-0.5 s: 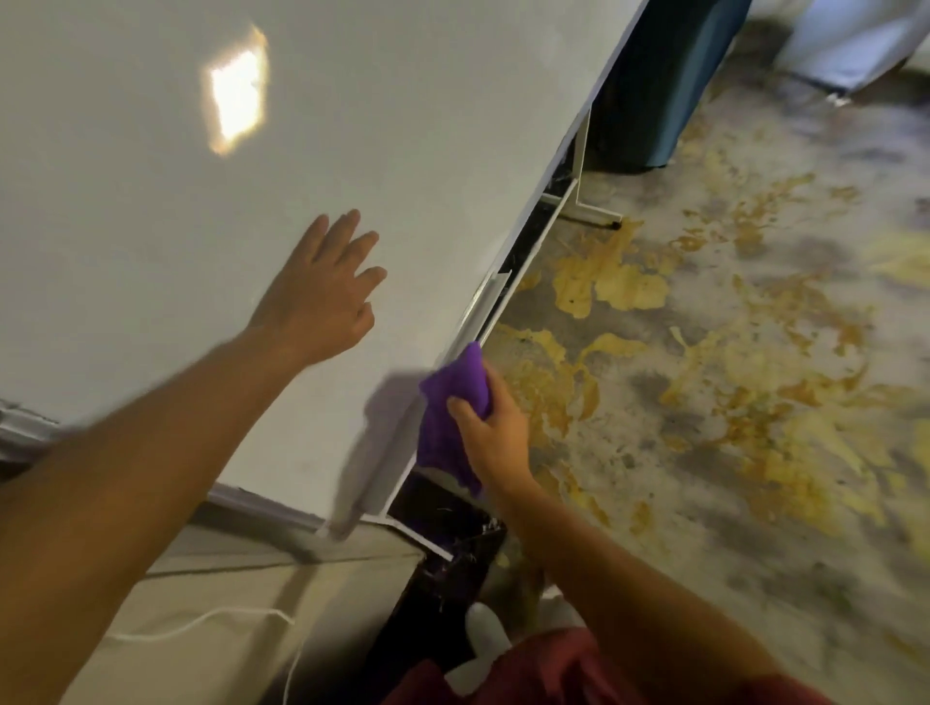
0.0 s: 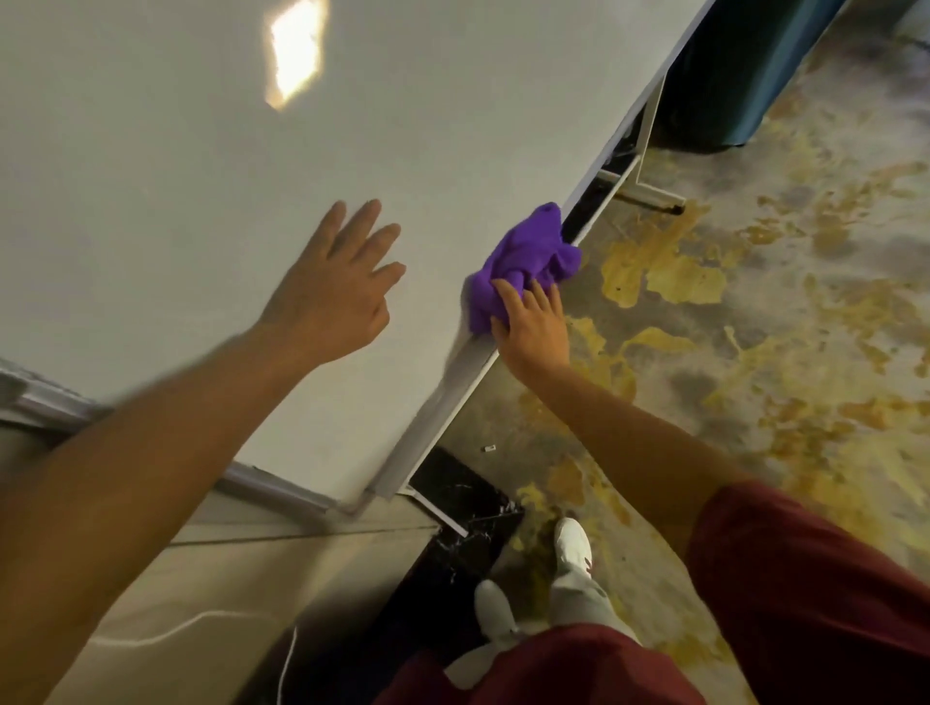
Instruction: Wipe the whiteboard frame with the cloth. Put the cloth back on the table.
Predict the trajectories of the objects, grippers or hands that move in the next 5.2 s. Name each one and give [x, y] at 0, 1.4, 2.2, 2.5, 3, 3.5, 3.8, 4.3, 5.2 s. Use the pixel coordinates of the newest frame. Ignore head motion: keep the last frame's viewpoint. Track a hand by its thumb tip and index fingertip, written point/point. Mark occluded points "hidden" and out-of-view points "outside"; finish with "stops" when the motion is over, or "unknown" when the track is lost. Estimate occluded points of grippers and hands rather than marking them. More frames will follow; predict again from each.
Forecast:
purple cloth: [522, 267] [514, 282] [405, 435] [371, 489] [513, 277] [409, 425] [365, 511] [775, 246] outside
left hand: [390, 294]/[400, 249] [390, 290]/[397, 251] [384, 297]/[390, 259] [359, 293]/[366, 244] [358, 307]/[356, 247] [362, 314]/[358, 253] [361, 305]/[356, 259] [833, 190]/[772, 232] outside
right hand: [495, 319]/[500, 284] [485, 285]/[504, 247] [383, 431]/[388, 419] [352, 471]/[353, 466] [498, 268]/[498, 272] [377, 433]/[388, 416] [347, 479]/[352, 470] [819, 179]/[818, 173] outside

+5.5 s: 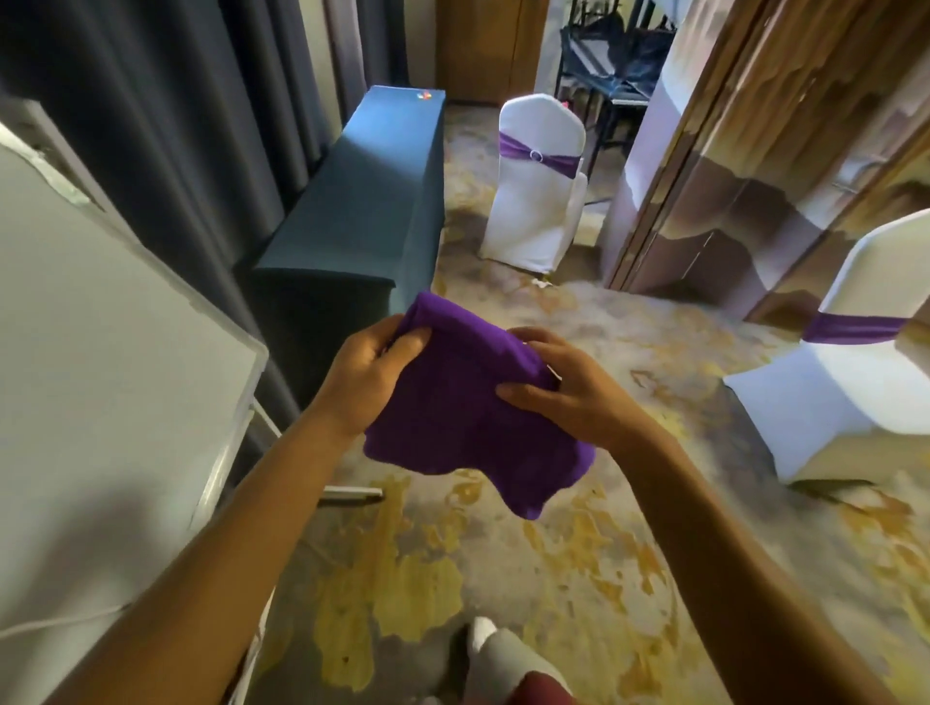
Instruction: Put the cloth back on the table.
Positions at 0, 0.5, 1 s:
purple cloth: [472, 401] [431, 213] [372, 170]
left hand: [425, 332]/[441, 337] [399, 158]/[399, 162] [322, 136]/[322, 155]
right hand: [502, 385]/[499, 366] [433, 196]/[434, 187] [398, 152]/[394, 152]

